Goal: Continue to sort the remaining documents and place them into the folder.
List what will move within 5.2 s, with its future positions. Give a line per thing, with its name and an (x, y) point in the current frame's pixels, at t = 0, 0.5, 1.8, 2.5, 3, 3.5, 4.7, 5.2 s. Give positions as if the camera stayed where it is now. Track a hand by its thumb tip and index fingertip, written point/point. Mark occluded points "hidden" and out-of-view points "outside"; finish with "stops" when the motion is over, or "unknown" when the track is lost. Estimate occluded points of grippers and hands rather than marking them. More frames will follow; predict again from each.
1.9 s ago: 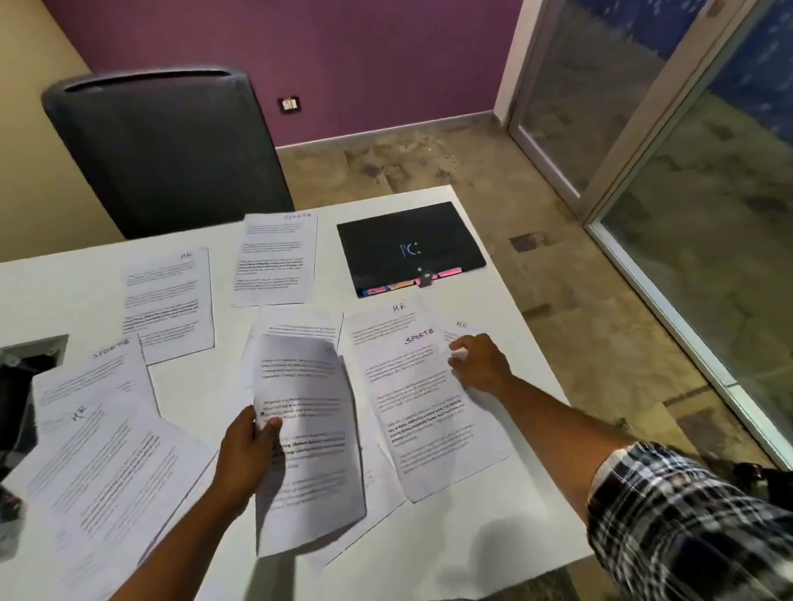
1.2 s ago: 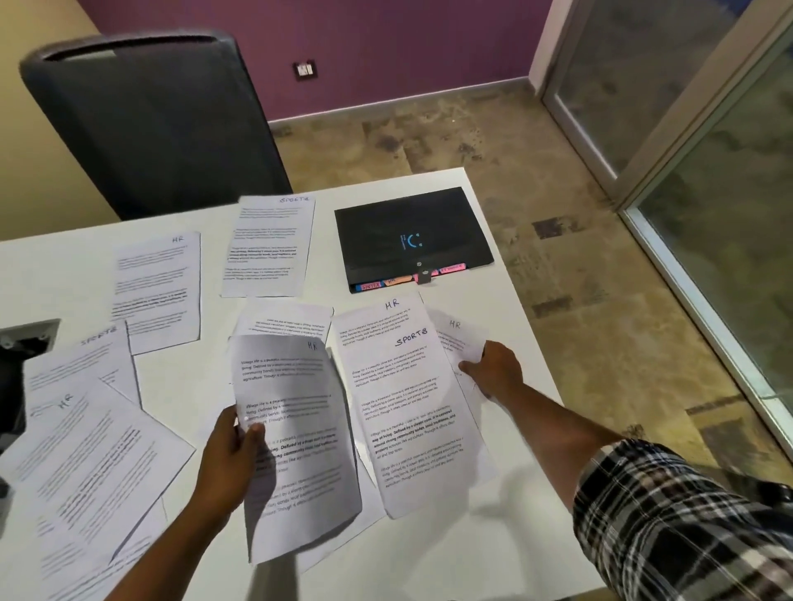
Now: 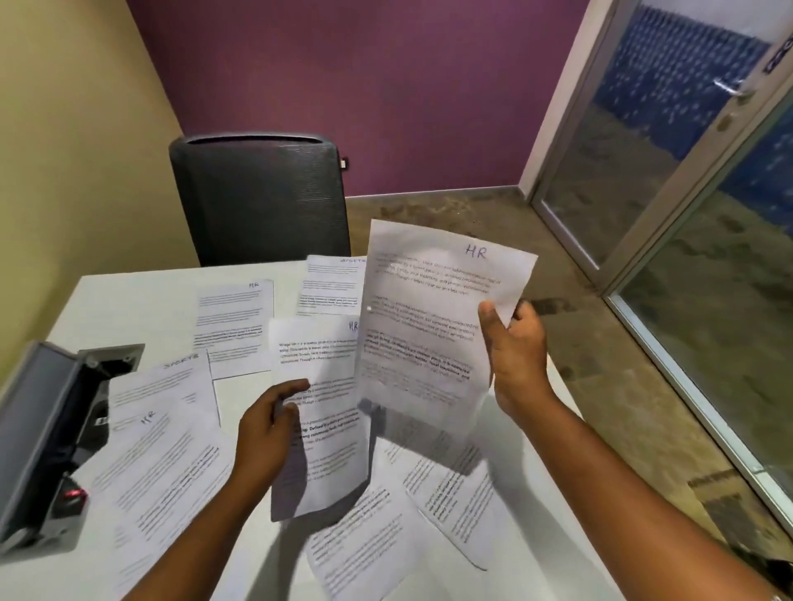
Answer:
stack of HR sheets: (320, 419) (327, 466) (321, 507) (296, 455) (262, 473) (343, 526) (324, 491) (296, 481)
printed sheet marked HR: (434, 328) (327, 459) hidden hidden hidden hidden hidden hidden
printed sheet marked HR: hidden hidden (410, 368) (456, 331) (370, 475) hidden hidden hidden
left hand: (290, 405)/(307, 385) (286, 420)/(282, 409) (268, 490)/(227, 444) (261, 440)/(276, 412) (262, 425)/(270, 411) (308, 475)/(266, 414) (258, 528)/(258, 510) (174, 505)/(168, 506)
right hand: (483, 302)/(491, 294) (361, 387)/(364, 384) (434, 367)/(439, 367) (486, 316)/(501, 313) (392, 402)/(401, 396) (371, 453)/(372, 425) (353, 503)/(369, 482) (327, 472)/(334, 457)

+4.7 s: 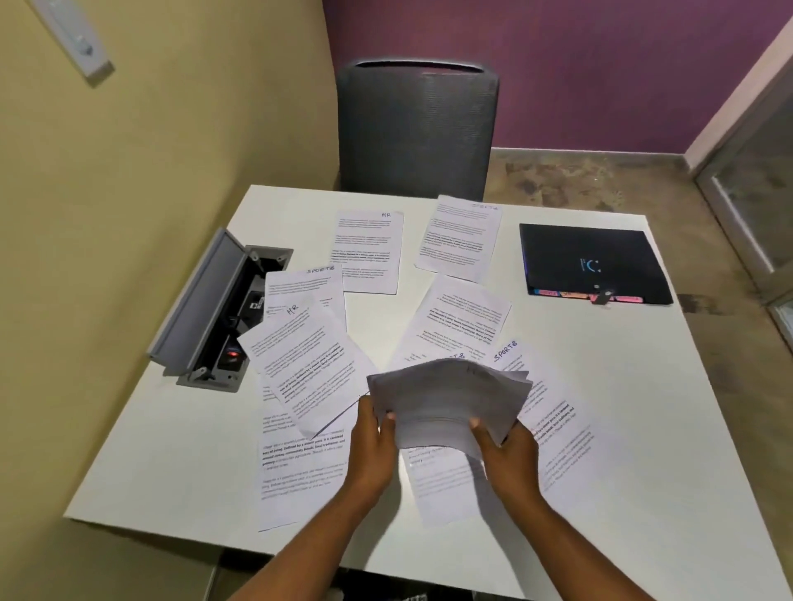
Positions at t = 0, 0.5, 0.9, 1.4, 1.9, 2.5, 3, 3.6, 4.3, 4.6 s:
stack of HR sheets: (446, 404) (419, 390) (416, 391) (417, 389) (442, 374) (475, 385) (446, 414) (470, 370) (470, 336) (464, 329)
printed sheet marked HR: (310, 366) (310, 366) (307, 361) (314, 363) (314, 335) (406, 371) hidden hidden hidden hidden
left hand: (388, 414)/(390, 400) (317, 379)/(313, 378) (298, 366)/(263, 373) (284, 372)/(278, 368) (277, 336)/(279, 325) (364, 365)/(354, 355) (397, 416)/(389, 391) (365, 358)/(354, 349) (358, 249)/(329, 247) (359, 254)/(326, 246)
right hand: (470, 423)/(484, 411) (449, 389)/(455, 379) (441, 393)/(447, 387) (440, 394)/(450, 387) (459, 388)/(471, 384) (459, 392)/(466, 383) (503, 389)/(481, 399) (500, 381)/(504, 364) (492, 344)/(496, 337) (485, 331)/(489, 328)

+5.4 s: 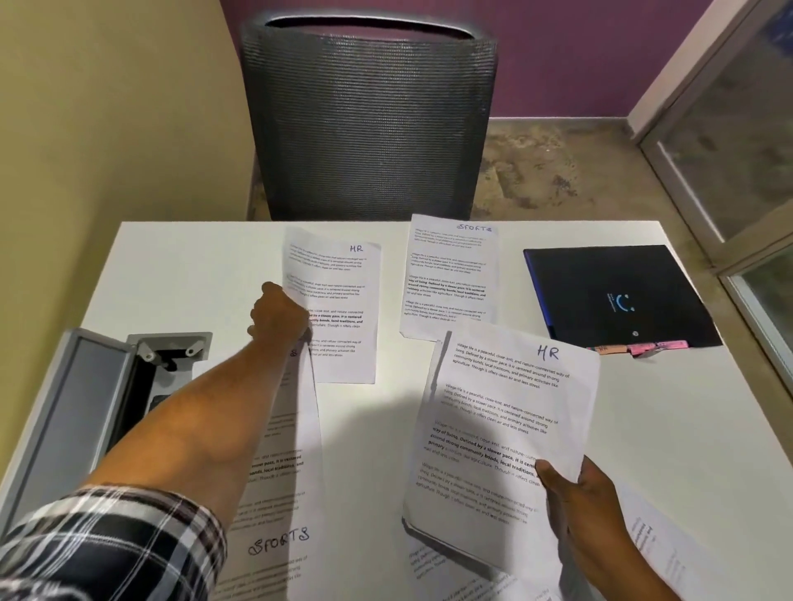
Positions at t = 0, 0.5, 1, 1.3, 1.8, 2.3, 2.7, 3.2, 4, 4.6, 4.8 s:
stack of HR sheets: (502, 444) (502, 448) (577, 493) (561, 561) outside outside outside outside outside outside outside
printed sheet marked HR: (332, 307) (336, 210) (467, 447) hidden hidden hidden hidden hidden hidden hidden hidden
printed sheet marked HR: (481, 423) (481, 423) (481, 423) (481, 423) (481, 423) (481, 423) (481, 423) (481, 423) (462, 427) (530, 410) (531, 480)
left hand: (305, 310)/(282, 300) (308, 230)/(298, 217) (435, 461)/(419, 434) (500, 575)/(472, 531) outside outside outside outside outside outside outside
right hand: (530, 445)/(537, 441) (545, 466)/(548, 448) (585, 506)/(584, 477) (629, 564)/(615, 526) outside outside outside (505, 561)/(511, 565) (495, 423)/(515, 376) (575, 413)/(577, 393) (587, 500)/(585, 480)

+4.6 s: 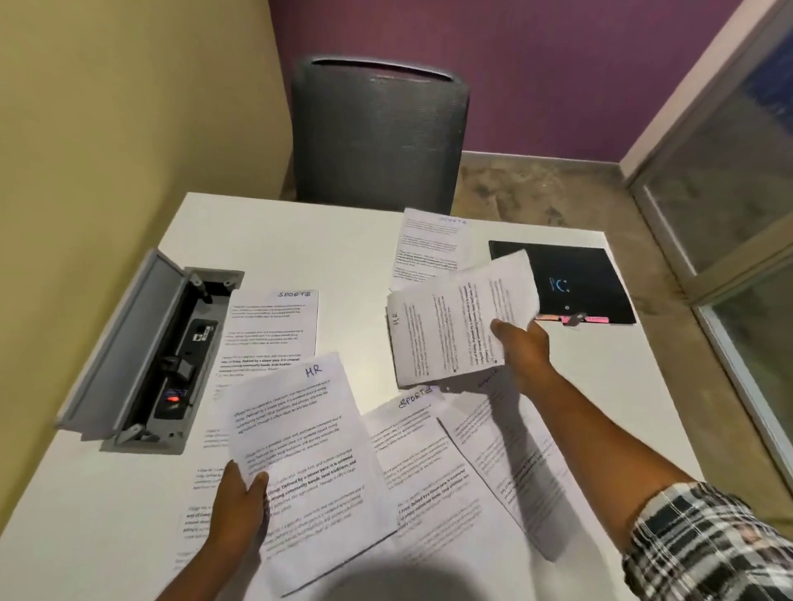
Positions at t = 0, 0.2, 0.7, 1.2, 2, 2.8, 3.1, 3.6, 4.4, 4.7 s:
stack of HR sheets: (310, 468) (304, 462) (312, 541) (300, 512) (375, 433) (383, 450) (379, 443) (382, 444) (384, 429) (363, 393)
printed sheet marked HR: (461, 322) (455, 362) (348, 455) (319, 473) hidden hidden hidden hidden hidden hidden
left hand: (263, 477)/(248, 467) (258, 474)/(245, 463) (280, 488)/(268, 467) (282, 530)/(284, 469) (335, 453)/(329, 440) (359, 444)/(335, 426) (348, 455)/(331, 424) (339, 453)/(327, 436) (343, 428)/(330, 397) (327, 405)/(317, 382)
right hand: (492, 327)/(499, 319) (492, 380)/(496, 374) (383, 503)/(389, 494) (333, 526)/(348, 516) (402, 454)/(442, 401) (411, 444)/(425, 428) (408, 443)/(429, 407) (408, 445)/(428, 417) (410, 436)/(427, 420) (441, 432)/(470, 401)

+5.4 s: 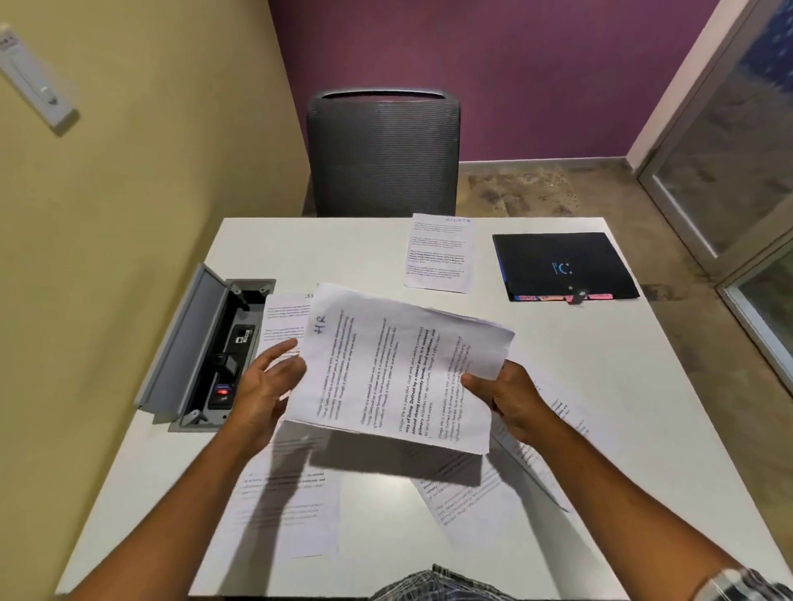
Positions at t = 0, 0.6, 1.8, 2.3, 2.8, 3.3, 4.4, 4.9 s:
stack of HR sheets: (399, 369) (378, 300) (391, 331) (394, 332) (384, 318) (396, 324) (396, 320) (396, 312)
left hand: (308, 360)/(299, 346) (340, 348)/(327, 330) (333, 347)/(317, 340) (356, 353)/(361, 351) (339, 324)/(344, 319) (356, 325)/(346, 310) (353, 334)/(349, 318) (355, 322)/(343, 314)
right hand: (456, 378)/(460, 364) (419, 334)/(426, 324) (435, 330)/(445, 331) (429, 369)/(433, 366) (425, 314)/(432, 299) (422, 320)/(429, 306) (424, 311)/(425, 274) (425, 306)/(430, 293)

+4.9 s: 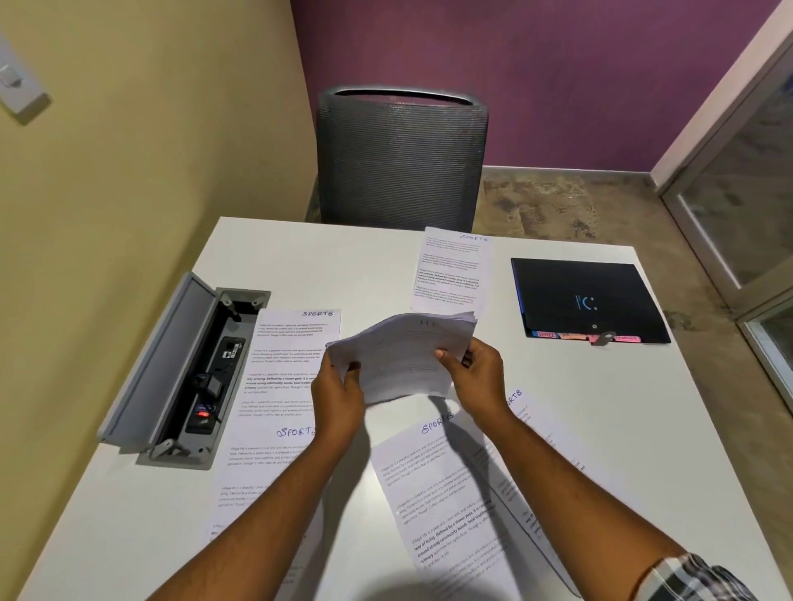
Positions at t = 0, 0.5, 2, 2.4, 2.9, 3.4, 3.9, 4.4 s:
stack of HR sheets: (401, 356) (407, 365) (450, 455) (562, 442) (658, 427) (683, 401) (697, 409) (702, 452)
black folder with coloured tabs: (589, 301) (589, 301) (589, 301) (589, 301) (589, 301) (589, 301) (608, 351) (605, 365)
left hand: (353, 364)/(341, 352) (363, 383)/(347, 365) (411, 449)/(412, 431) (495, 404)/(498, 407) (594, 343)/(588, 345) (609, 347)/(610, 343) (627, 423)/(626, 420) (596, 426)/(594, 384)
right hand: (436, 353)/(442, 337) (436, 376)/(445, 363) (479, 477)/(486, 459) (597, 471)/(599, 455) (687, 456)/(685, 445) (707, 422)/(707, 426) (723, 434)/(713, 427) (727, 477)/(731, 474)

